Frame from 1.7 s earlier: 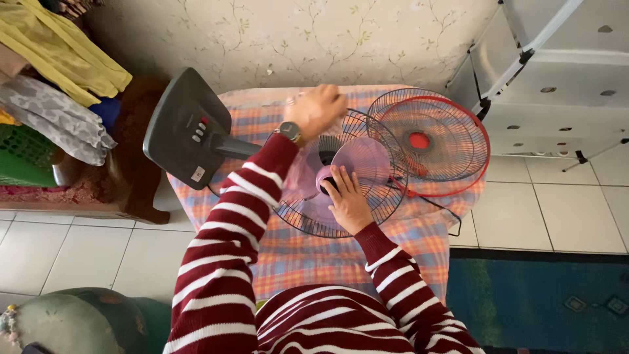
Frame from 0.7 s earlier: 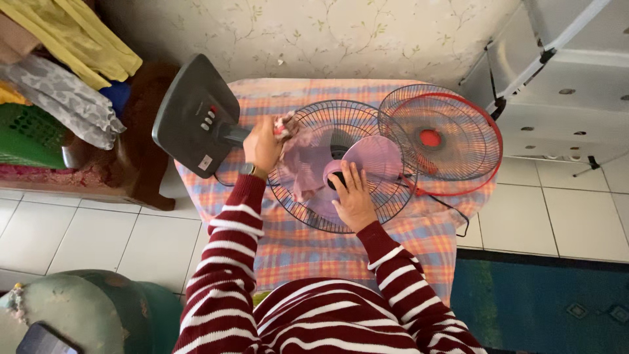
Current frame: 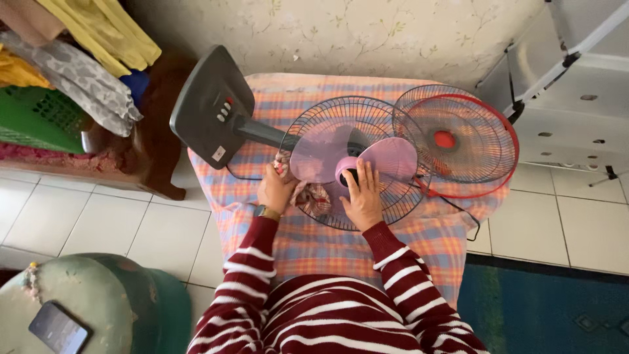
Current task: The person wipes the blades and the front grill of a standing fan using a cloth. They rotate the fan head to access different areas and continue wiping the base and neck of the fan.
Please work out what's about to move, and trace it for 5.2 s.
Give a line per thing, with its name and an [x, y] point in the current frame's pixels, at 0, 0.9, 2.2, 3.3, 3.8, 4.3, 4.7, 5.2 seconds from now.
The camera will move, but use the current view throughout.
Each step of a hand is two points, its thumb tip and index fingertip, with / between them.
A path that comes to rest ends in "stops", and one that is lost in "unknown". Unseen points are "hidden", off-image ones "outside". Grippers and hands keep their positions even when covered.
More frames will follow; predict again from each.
pink checked cloth: [305, 192] [366, 117] [411, 150] [415, 140] [400, 182] [358, 212] [317, 194] [313, 199]
left hand: [298, 177]/[274, 170] [366, 145]/[376, 126] [412, 157]/[404, 145] [413, 139]/[404, 125] [407, 197]/[413, 181] [359, 220]/[356, 216] [331, 215]/[330, 213] [328, 225]/[331, 215]
right hand: [341, 197]/[345, 169] [367, 185]/[394, 167] [403, 188]/[430, 173] [413, 193]/[435, 173] [411, 192]/[437, 172] [394, 184]/[426, 169] [387, 186]/[419, 169] [386, 187]/[418, 169]

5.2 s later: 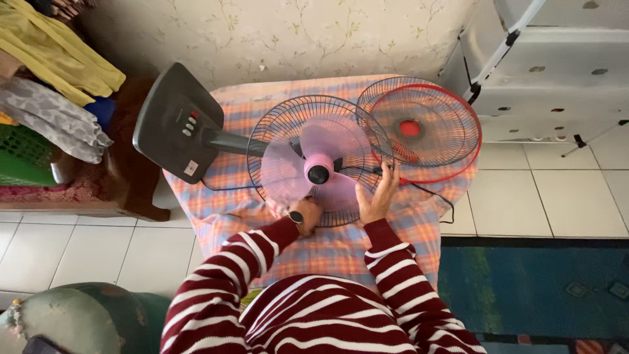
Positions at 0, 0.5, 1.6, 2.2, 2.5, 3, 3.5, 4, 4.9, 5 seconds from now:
grey table fan with pink blades: [282, 153] [282, 151] [283, 156] [284, 160] [285, 165] [280, 163] [293, 169] [290, 132] [298, 84] [298, 89]
pink checked cloth: [293, 205] [353, 223] [245, 144] [265, 160] [275, 161] [279, 162] [275, 171] [255, 147] [286, 153] [286, 158]
left hand: [311, 228]/[312, 218] [372, 188]/[374, 179] [220, 126]/[218, 117] [278, 133]/[276, 128] [285, 130]/[282, 125] [294, 131]/[292, 127] [294, 132]/[292, 128] [293, 93]/[294, 86] [280, 86]/[278, 78] [278, 89]/[276, 82]
right hand: [357, 183]/[385, 163] [376, 185]/[395, 164] [370, 188]/[401, 173] [334, 208]/[331, 209] [329, 207]/[331, 207] [341, 175]/[308, 179] [357, 162]/[324, 157] [354, 118]/[311, 123] [327, 64]/[277, 86] [323, 71]/[273, 92]

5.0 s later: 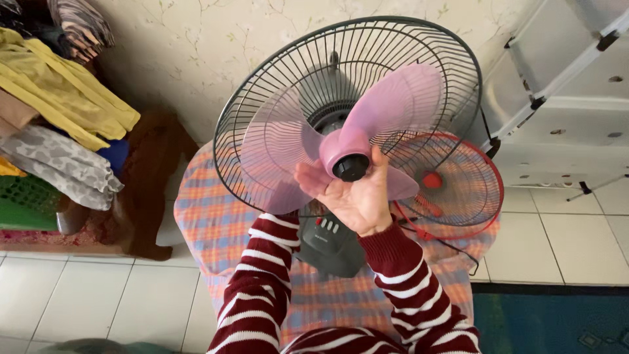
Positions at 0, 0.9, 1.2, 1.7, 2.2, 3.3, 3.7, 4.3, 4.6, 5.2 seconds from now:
grey table fan with pink blades: [336, 146] [343, 161] [344, 162] [335, 164] [288, 142] [323, 148] [320, 142] [327, 149] [333, 150] [341, 172]
pink checked cloth: [313, 208] hidden hidden hidden [278, 175] [315, 184] [313, 183] [302, 199] [292, 203] [272, 202]
left hand: [307, 137]/[304, 128] [319, 150]/[316, 143] [321, 156]/[317, 150] [311, 164]/[306, 158] [291, 159]/[286, 154] [320, 168]/[303, 161] [317, 165]/[293, 155] [325, 174]/[308, 144] [312, 177]/[304, 150] [271, 174]/[257, 144]
right hand: [382, 145]/[322, 160] [394, 172]/[336, 172] [361, 236]/[349, 242] [338, 226]/[355, 208] [330, 237]/[350, 212] [325, 213]/[330, 202] [307, 264]/[307, 235] [347, 149]/[376, 67] [374, 163]/[410, 95] [391, 198]/[442, 151]

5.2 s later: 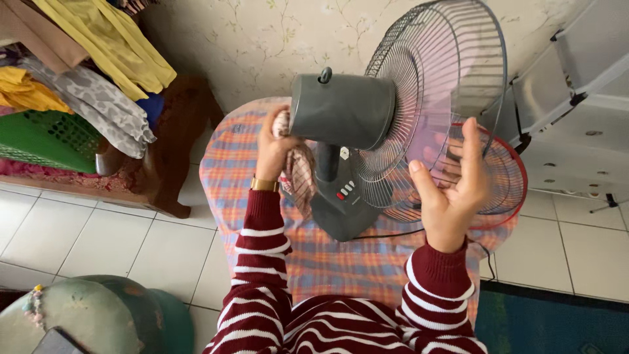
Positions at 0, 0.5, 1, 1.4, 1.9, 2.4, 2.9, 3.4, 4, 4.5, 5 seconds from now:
grey table fan with pink blades: [371, 133] [381, 140] [396, 142] [396, 138] [389, 141] [388, 129] [380, 127] [376, 128] [371, 129] [375, 132] [376, 134]
pink checked cloth: [297, 165] [353, 101] [368, 133] [372, 102] [359, 119] [352, 100] [332, 112] [286, 103] [324, 157] [365, 177] [397, 120]
left hand: [300, 139]/[291, 109] [382, 133]/[351, 70] [393, 73]/[386, 70] [407, 90]/[405, 65] [378, 147]/[383, 118] [371, 124]/[359, 94] [333, 90]/[318, 51] [297, 79]/[313, 59] [326, 138]/[316, 124] [364, 176]/[359, 157] [395, 95]/[389, 87]
right hand: [415, 163]/[472, 118] [406, 164]/[472, 131] [408, 171]/[504, 134] [408, 169]/[502, 143] [404, 172]/[492, 135] [403, 167]/[490, 139] [399, 171]/[486, 140] [404, 169]/[490, 142] [397, 168]/[483, 142] [403, 167]/[489, 141] [406, 177]/[494, 139]

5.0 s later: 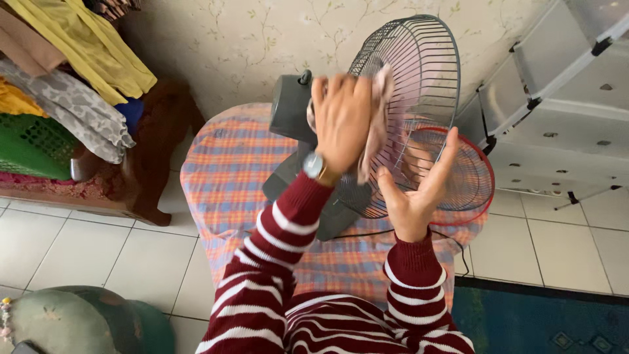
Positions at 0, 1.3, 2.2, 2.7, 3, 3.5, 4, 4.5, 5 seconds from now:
pink checked cloth: [374, 118] [345, 147] [328, 166] [323, 172] [327, 188] [341, 197] [339, 193] [320, 163] [312, 175]
left hand: [371, 95]/[365, 88] [342, 175]/[350, 153] [332, 168]/[339, 154] [330, 172]/[333, 165] [339, 192]/[342, 185] [352, 192]/[341, 169] [341, 193]/[333, 171] [314, 144]/[303, 129] [309, 170]/[301, 152]
right hand: [383, 169]/[457, 131] [382, 162]/[453, 136] [383, 161]/[455, 130] [382, 162]/[453, 132] [382, 161]/[451, 132] [381, 163]/[450, 135] [382, 166]/[455, 136] [380, 168]/[454, 145] [380, 166]/[453, 142]

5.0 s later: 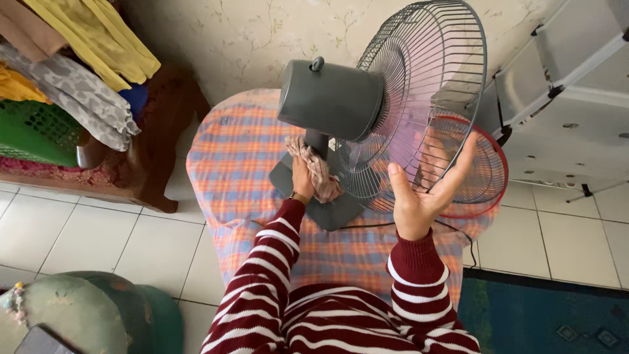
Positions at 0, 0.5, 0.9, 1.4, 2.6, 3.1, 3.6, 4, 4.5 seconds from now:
grey table fan with pink blades: [366, 122] [365, 119] [360, 120] [361, 123] [362, 120] [360, 119] [350, 126] [358, 121] [357, 121]
pink checked cloth: [316, 169] [291, 144] [326, 77] [326, 75] [444, 130] [384, 139] [417, 163] [369, 151] [401, 169]
left hand: [314, 164]/[306, 145] [312, 113]/[311, 92] [330, 95]/[340, 87] [338, 75]/[348, 77] [441, 174]/[456, 139] [383, 141]/[381, 105] [409, 179]/[418, 154] [384, 152]/[377, 122] [410, 198]/[402, 173]
right hand: [391, 164]/[470, 141] [393, 165]/[466, 139] [390, 172]/[467, 139] [394, 178]/[466, 146] [404, 163]/[460, 140] [390, 185]/[432, 129] [439, 196]/[410, 159] [444, 197]/[413, 140] [449, 194]/[401, 156]

